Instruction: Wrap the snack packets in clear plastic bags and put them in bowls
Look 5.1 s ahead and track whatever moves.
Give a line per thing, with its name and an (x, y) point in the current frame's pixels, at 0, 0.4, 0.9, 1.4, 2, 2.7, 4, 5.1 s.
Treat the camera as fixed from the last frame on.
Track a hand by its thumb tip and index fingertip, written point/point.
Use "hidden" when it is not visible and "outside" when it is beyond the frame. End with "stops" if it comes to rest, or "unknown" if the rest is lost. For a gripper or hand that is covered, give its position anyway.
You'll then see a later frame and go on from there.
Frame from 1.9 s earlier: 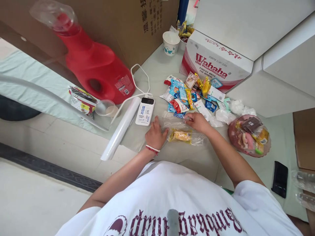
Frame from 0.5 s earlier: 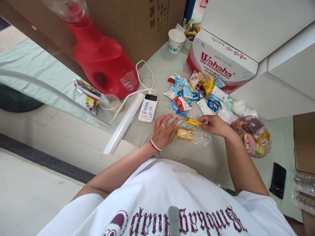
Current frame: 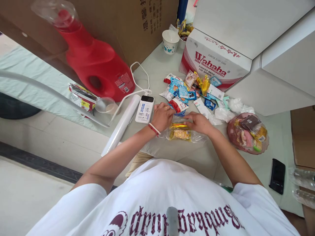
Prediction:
yellow cake snack packet: (181, 134) (181, 134) (181, 136) (177, 139) (183, 136) (177, 134) (262, 139) (262, 139)
thin yellow snack stick packet: (185, 124) (179, 127) (181, 127) (178, 130) (181, 128) (185, 125) (258, 133) (258, 133)
clear plastic wrap sheet: (186, 131) (185, 132) (182, 132) (179, 136) (183, 132) (177, 131) (261, 137) (261, 137)
clear plastic wrap sheet: (223, 114) (223, 114) (223, 114) (223, 114) (223, 114) (223, 114) (223, 114) (214, 121)
left hand: (172, 114)/(176, 115) (172, 130)/(176, 126) (176, 130)/(177, 132) (166, 139)/(160, 141) (177, 133)/(180, 135) (173, 132)/(174, 129) (163, 138)/(161, 134) (180, 139)/(180, 138)

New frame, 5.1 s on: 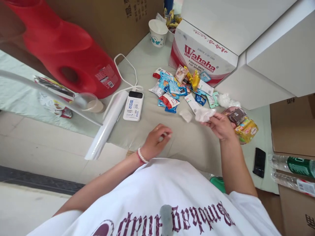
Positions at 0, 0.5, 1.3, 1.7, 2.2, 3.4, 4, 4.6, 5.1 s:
clear plastic wrap sheet: (204, 115) (196, 132) (189, 131) (178, 130) (175, 130) (174, 127) (174, 136) stops
left hand: (171, 136)/(172, 134) (188, 131)/(185, 134) (183, 129)/(178, 133) (174, 129)/(171, 132) (167, 133)/(164, 136) (159, 123)/(158, 127) (164, 121)/(164, 123) (162, 120)/(161, 123) (162, 126)/(159, 130)
right hand: (207, 116)/(205, 114) (198, 131)/(197, 133) (194, 130)/(193, 132) (189, 128)/(189, 124) (175, 132)/(179, 132) (184, 135)/(185, 138) (179, 128)/(180, 129) (175, 125)/(170, 128) (180, 135)/(179, 132)

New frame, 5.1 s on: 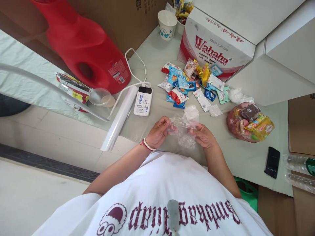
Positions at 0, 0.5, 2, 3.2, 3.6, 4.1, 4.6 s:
clear plastic wrap sheet: (183, 131) (187, 129) (174, 132) (178, 131) stops
dark blue snack packet: (179, 105) (179, 105) (179, 105) (179, 105) (179, 105) (186, 104) (213, 97)
left hand: (172, 121)/(169, 125) (162, 118)/(163, 120) (153, 132)/(150, 127) (162, 132)/(161, 119) (162, 138)/(162, 124) (162, 137)/(162, 124) (160, 135)/(160, 123)
right hand: (190, 131)/(189, 127) (217, 123)/(216, 123) (201, 109)/(201, 113) (216, 101)/(215, 96) (210, 101)/(213, 94) (184, 106)/(188, 100) (211, 102)/(215, 97)

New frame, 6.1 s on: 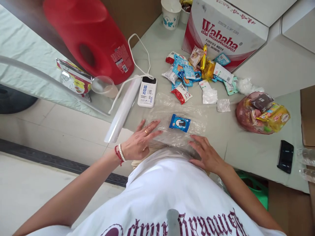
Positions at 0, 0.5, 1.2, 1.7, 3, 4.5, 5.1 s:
clear plastic wrap sheet: (179, 125) (180, 119) (180, 119) (178, 122) (186, 124) (253, 110) (256, 107)
dark blue snack packet: (180, 123) (180, 123) (180, 123) (179, 125) (184, 124) (252, 110) (256, 108)
left hand: (150, 144)/(163, 132) (160, 116)/(158, 119) (163, 117)/(167, 109) (173, 122)/(178, 122) (178, 122)/(180, 115) (168, 130)/(172, 125) (168, 132)/(171, 132)
right hand: (190, 156)/(187, 140) (203, 126)/(202, 130) (180, 109)/(182, 104) (181, 122)/(174, 119) (192, 122)/(194, 116) (251, 103)/(248, 101) (219, 102)/(218, 105)

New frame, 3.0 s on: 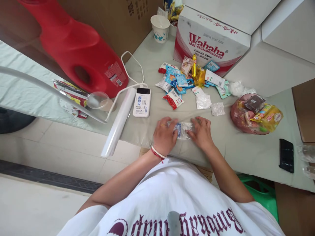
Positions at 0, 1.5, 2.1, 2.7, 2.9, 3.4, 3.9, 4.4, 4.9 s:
clear plastic wrap sheet: (184, 130) (247, 112) (249, 110) stops
dark blue snack packet: (180, 130) (246, 112) (249, 110) stops
clear plastic wrap sheet: (218, 109) (218, 109) (215, 110) (194, 130) (196, 128) (193, 125) (186, 133) (189, 126) (176, 126)
left hand: (175, 129)/(176, 122) (165, 139)/(168, 133) (165, 140)/(169, 140) (182, 132)/(178, 128) (192, 137)/(190, 132) (187, 128)/(187, 130) (174, 132)/(172, 127) (165, 131)/(167, 132) (174, 135)/(173, 138)
right hand: (189, 128)/(190, 122) (245, 105)/(242, 103) (214, 106)/(214, 108) (209, 128)/(207, 130) (205, 129)/(203, 131) (190, 131)/(190, 127) (202, 128)/(204, 129) (209, 131)/(212, 126) (187, 132)/(186, 133)

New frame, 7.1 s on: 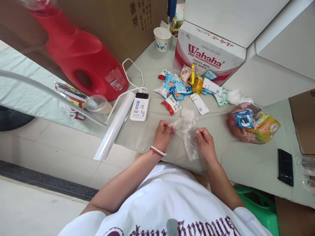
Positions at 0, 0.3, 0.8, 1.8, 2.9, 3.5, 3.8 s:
clear plastic wrap sheet: (188, 136) (184, 130) (174, 138) (177, 139) (181, 138) (175, 143) (179, 141)
red and white snack packet: (171, 105) (171, 105) (171, 105) (171, 105) (195, 98) (179, 138) (179, 138)
left hand: (171, 124)/(169, 127) (172, 125)/(169, 129) (156, 137)/(158, 129) (162, 147)/(162, 148) (165, 159)/(167, 130) (151, 149)/(163, 137) (158, 160)/(166, 159)

